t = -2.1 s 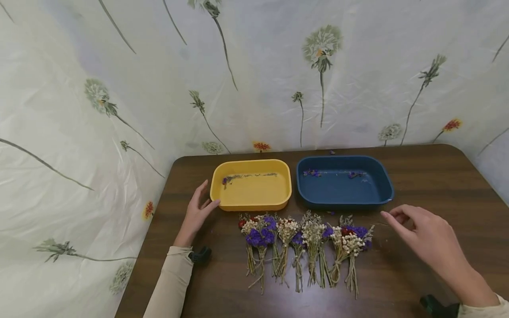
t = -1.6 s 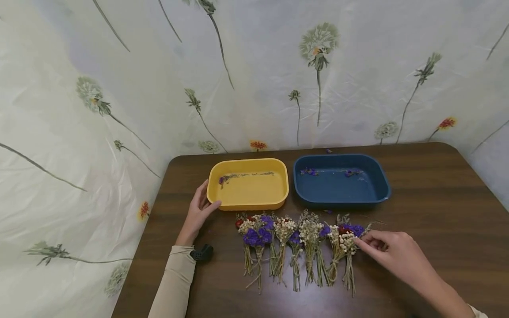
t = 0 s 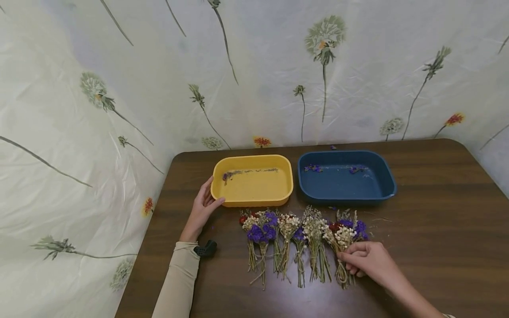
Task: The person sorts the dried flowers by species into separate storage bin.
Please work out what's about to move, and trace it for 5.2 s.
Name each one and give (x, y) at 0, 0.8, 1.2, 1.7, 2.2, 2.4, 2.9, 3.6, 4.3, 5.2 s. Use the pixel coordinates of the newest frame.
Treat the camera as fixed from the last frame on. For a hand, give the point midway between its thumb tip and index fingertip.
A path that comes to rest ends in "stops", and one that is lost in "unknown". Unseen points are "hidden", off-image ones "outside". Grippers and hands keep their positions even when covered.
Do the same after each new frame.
white and red dried flower bunch: (340, 246) (339, 242) (332, 228) (309, 214) (287, 199) (282, 193) (273, 179) (259, 172) (251, 178) (247, 182)
right hand: (346, 253) (347, 248) (340, 235) (319, 218) (298, 205) (293, 199) (283, 184) (270, 176) (265, 182) (262, 185)

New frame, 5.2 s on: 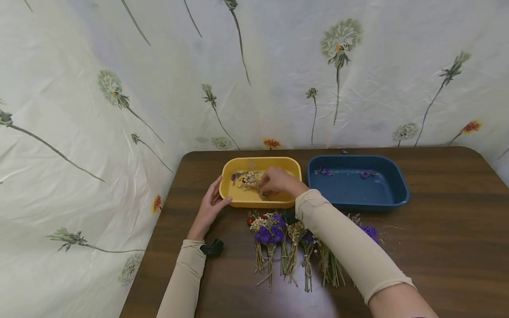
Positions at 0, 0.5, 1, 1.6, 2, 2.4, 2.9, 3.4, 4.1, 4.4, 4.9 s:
right hand: (270, 187) (276, 182) (281, 176) (306, 187) (323, 203) (338, 208) (342, 243) (333, 256) (333, 257) (338, 256) (341, 253)

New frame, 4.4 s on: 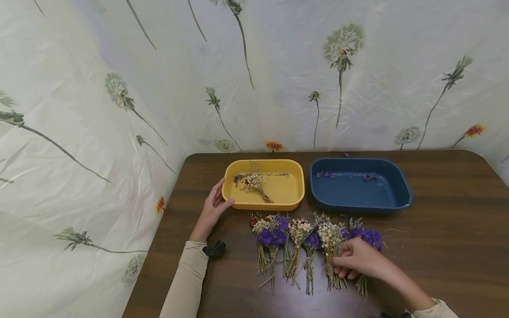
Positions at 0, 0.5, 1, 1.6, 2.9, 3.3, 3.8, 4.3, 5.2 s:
white dried flower bunch: (330, 247) (333, 246) (331, 245) (326, 238) (307, 214) (297, 202) (288, 190) (280, 183) (265, 182)
right hand: (340, 259) (344, 256) (349, 253) (342, 249) (321, 223) (311, 213) (303, 201) (294, 191) (281, 187)

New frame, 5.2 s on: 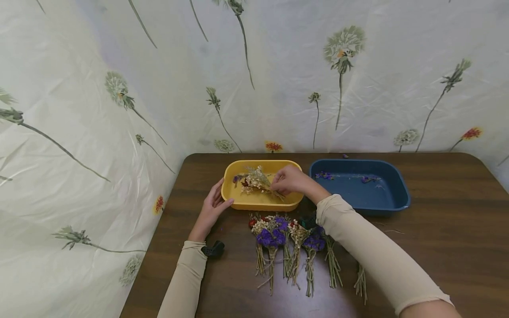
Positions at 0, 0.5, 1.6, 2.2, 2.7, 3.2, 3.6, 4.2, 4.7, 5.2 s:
right hand: (281, 187) (279, 190) (278, 189) (278, 186) (281, 186) (287, 194) (293, 199) (303, 216) (307, 232) (305, 249)

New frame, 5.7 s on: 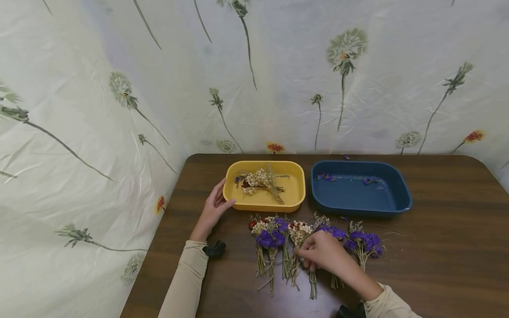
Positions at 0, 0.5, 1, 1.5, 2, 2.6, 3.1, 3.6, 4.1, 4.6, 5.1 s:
white and red dried flower bunch: (299, 246) (299, 246) (300, 245) (298, 244) (295, 245) (295, 241) (294, 235) (295, 221) (290, 201) (278, 190) (270, 185)
right hand: (305, 251) (305, 250) (306, 248) (306, 249) (304, 251) (302, 245) (304, 240) (306, 225) (300, 207) (291, 191) (283, 188)

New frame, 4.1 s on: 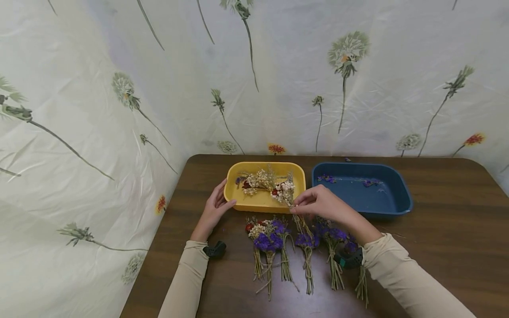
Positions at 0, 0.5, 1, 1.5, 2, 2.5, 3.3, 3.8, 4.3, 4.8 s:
white and red dried flower bunch: (290, 202) (279, 191) (270, 186) (266, 188) (264, 191) stops
right hand: (300, 208) (291, 192) (284, 189) (280, 192) (279, 195) (279, 196) (277, 199) (272, 219) (265, 252) (271, 254)

